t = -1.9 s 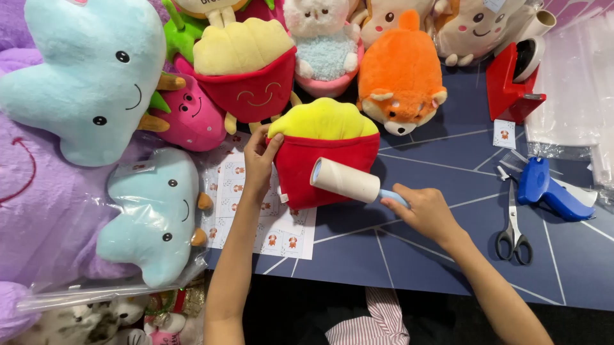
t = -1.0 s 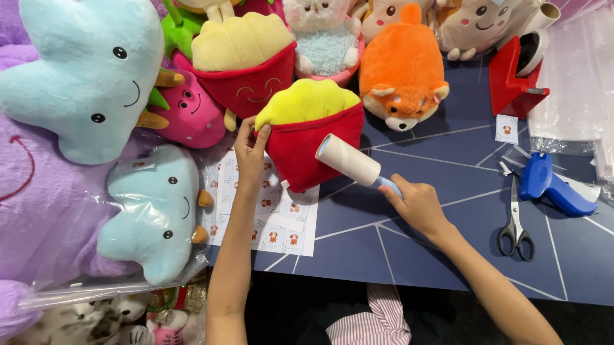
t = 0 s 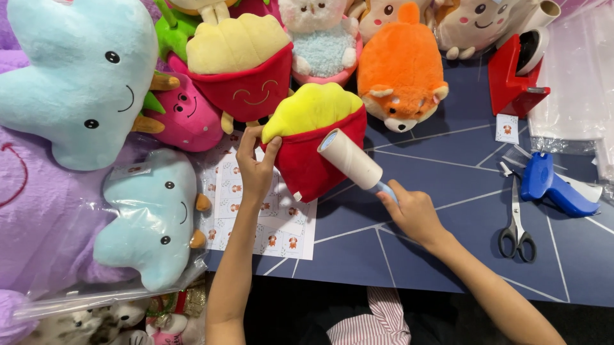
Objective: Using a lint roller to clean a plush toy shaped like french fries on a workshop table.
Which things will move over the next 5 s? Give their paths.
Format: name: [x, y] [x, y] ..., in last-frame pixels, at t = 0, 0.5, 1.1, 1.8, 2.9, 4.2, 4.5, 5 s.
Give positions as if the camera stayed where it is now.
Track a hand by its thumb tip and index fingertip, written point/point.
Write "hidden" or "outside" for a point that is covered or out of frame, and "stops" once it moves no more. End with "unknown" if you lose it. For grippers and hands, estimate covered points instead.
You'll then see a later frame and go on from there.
red and bright yellow french fries plush: [315, 141] [315, 141] [312, 138] [316, 139] [319, 150] stops
lint roller with light blue handle: [358, 167] [351, 172] [386, 141] [365, 160] [348, 203] [387, 148] [368, 195] [379, 186]
right hand: [380, 195]/[389, 192] [374, 199]/[382, 196] [395, 170]/[397, 189] [382, 188]/[393, 189] [373, 205]/[392, 203] [404, 169]/[413, 179] [392, 195]/[410, 191] [402, 188]/[420, 183]

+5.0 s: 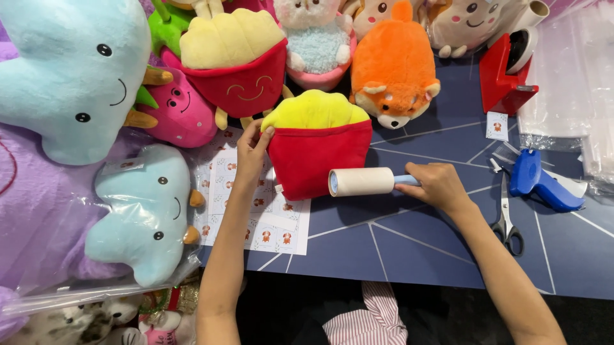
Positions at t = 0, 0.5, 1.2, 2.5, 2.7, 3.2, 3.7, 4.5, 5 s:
lint roller with light blue handle: [373, 181] [380, 176] [382, 155] [367, 180] [368, 163] [367, 157] [363, 158] [341, 187] [334, 193]
left hand: [273, 126]/[275, 120] [273, 126]/[275, 120] [271, 125]/[273, 118] [275, 127]/[275, 120] [269, 126]/[267, 118] [272, 130]/[268, 127] [277, 135]/[270, 131] [284, 141]/[278, 135] [285, 141]/[279, 138]
right hand: [395, 183]/[413, 178] [403, 182]/[420, 178] [399, 169]/[411, 170] [387, 186]/[401, 182] [388, 179]/[400, 179] [385, 179]/[394, 180] [381, 182]/[387, 183] [366, 207]/[372, 201] [358, 207]/[370, 204]

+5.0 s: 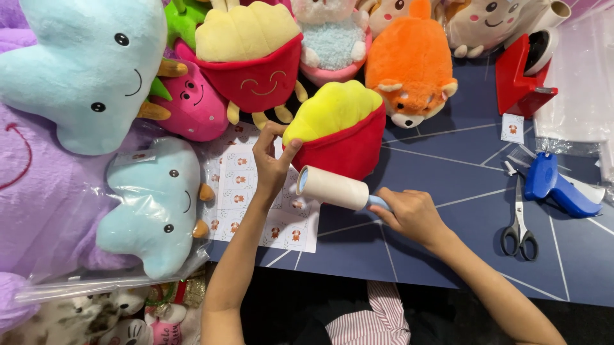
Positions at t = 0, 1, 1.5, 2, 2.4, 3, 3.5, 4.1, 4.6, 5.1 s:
lint roller with light blue handle: [345, 192] [360, 158] [352, 168] [340, 181] [355, 162] [349, 191] [355, 181] stops
left hand: [300, 138]/[293, 134] [299, 137]/[296, 136] [294, 131]/[291, 134] [294, 131]/[291, 133] [292, 129]/[290, 132] [291, 129]/[289, 131] [291, 128]/[290, 129] [291, 128]/[290, 130] [291, 128]/[290, 129] [298, 132]/[294, 134]
right hand: [371, 207]/[383, 204] [380, 189]/[393, 191] [376, 196]/[391, 197] [367, 205]/[384, 208] [376, 195]/[392, 196] [374, 211]/[389, 211] [378, 204]/[391, 206] stops

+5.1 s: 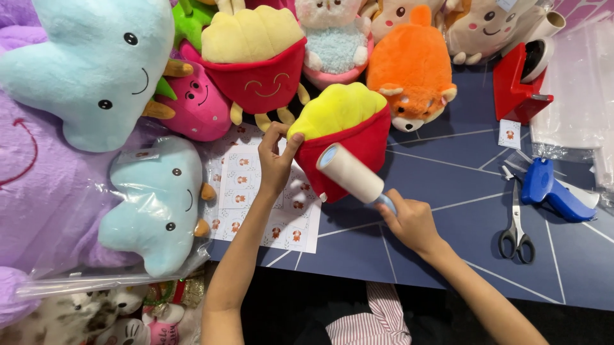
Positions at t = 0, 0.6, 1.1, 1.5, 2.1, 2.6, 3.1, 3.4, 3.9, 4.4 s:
red and bright yellow french fries plush: [342, 141] [342, 139] [341, 141] [339, 137] [335, 137] [326, 142] [326, 147] [327, 149] stops
lint roller with light blue handle: [359, 180] [342, 180] [351, 162] [370, 160] [373, 159] [354, 182] [349, 184] [382, 151] [378, 153] [397, 142]
left hand: [301, 133]/[297, 135] [299, 133]/[296, 135] [300, 133]/[296, 134] [294, 128]/[294, 129] [287, 124]/[289, 126] [279, 119]/[282, 124] [278, 123]/[281, 134] [278, 126]/[277, 141] [277, 135]/[282, 127] [300, 134]/[284, 122]
right hand: [379, 205]/[388, 205] [367, 204]/[382, 205] [373, 191]/[385, 196] [389, 187]/[399, 193] [388, 188]/[398, 192] [378, 203]/[386, 202] [370, 205]/[379, 203] [391, 184]/[401, 187] [391, 185]/[400, 188] [410, 171]/[419, 178]

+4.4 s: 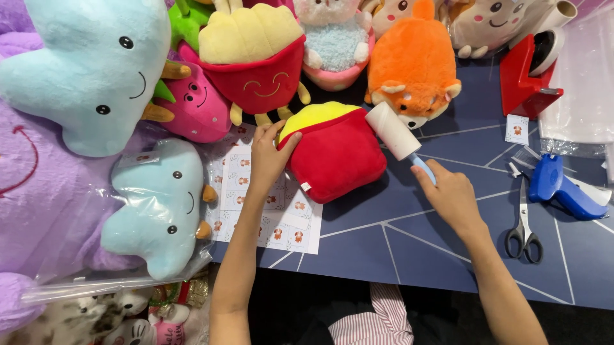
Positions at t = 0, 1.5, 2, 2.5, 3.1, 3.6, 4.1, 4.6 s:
red and bright yellow french fries plush: [332, 151] [332, 151] [333, 152] [334, 152] [334, 150] [342, 137] [338, 140] [346, 129]
lint roller with light blue handle: [400, 140] [390, 123] [377, 128] [395, 143] [371, 179] [366, 171] [396, 147] [365, 174]
left hand: [301, 134]/[284, 121] [294, 133]/[286, 125] [294, 133]/[286, 124] [282, 128]/[281, 120] [330, 210]/[329, 133] [351, 184]/[327, 120] [328, 189]/[342, 142] [344, 163]/[338, 137]
right hand: [413, 171]/[423, 177] [406, 144]/[423, 152] [397, 148]/[413, 157] [416, 176]/[427, 181] [388, 213]/[400, 214] [385, 200]/[396, 200] [404, 178]/[407, 192] [384, 201]/[392, 197]

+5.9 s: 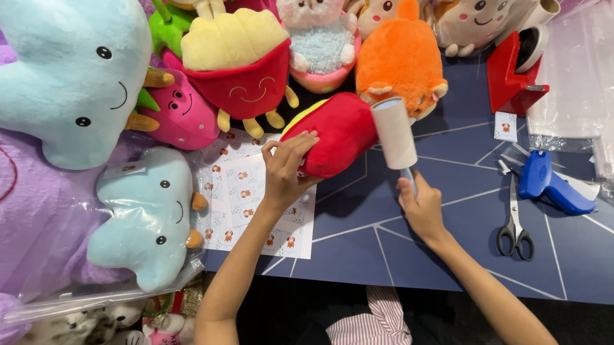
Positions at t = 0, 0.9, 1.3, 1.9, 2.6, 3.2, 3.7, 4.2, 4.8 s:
red and bright yellow french fries plush: [331, 135] [327, 135] [323, 136] [324, 135] [325, 135] [330, 139] [331, 139] [344, 143] [324, 133]
lint roller with light blue handle: [398, 146] [364, 173] [370, 162] [363, 173] [368, 166] [389, 152] [388, 152] [409, 147] [394, 143]
left hand: [330, 165]/[320, 139] [329, 163]/[325, 141] [329, 163]/[328, 142] [325, 167]/[328, 144] [325, 163]/[326, 143] [330, 166]/[323, 145] [331, 167]/[322, 145] [330, 170]/[316, 145] [294, 156]/[275, 113]
right hand: [403, 179]/[400, 189] [383, 198]/[391, 198] [387, 192]/[395, 196] [383, 196]/[390, 201] [384, 195]/[390, 197] [396, 186]/[398, 179] [397, 184]/[399, 180] [417, 178]/[407, 193] [403, 174]/[391, 194]

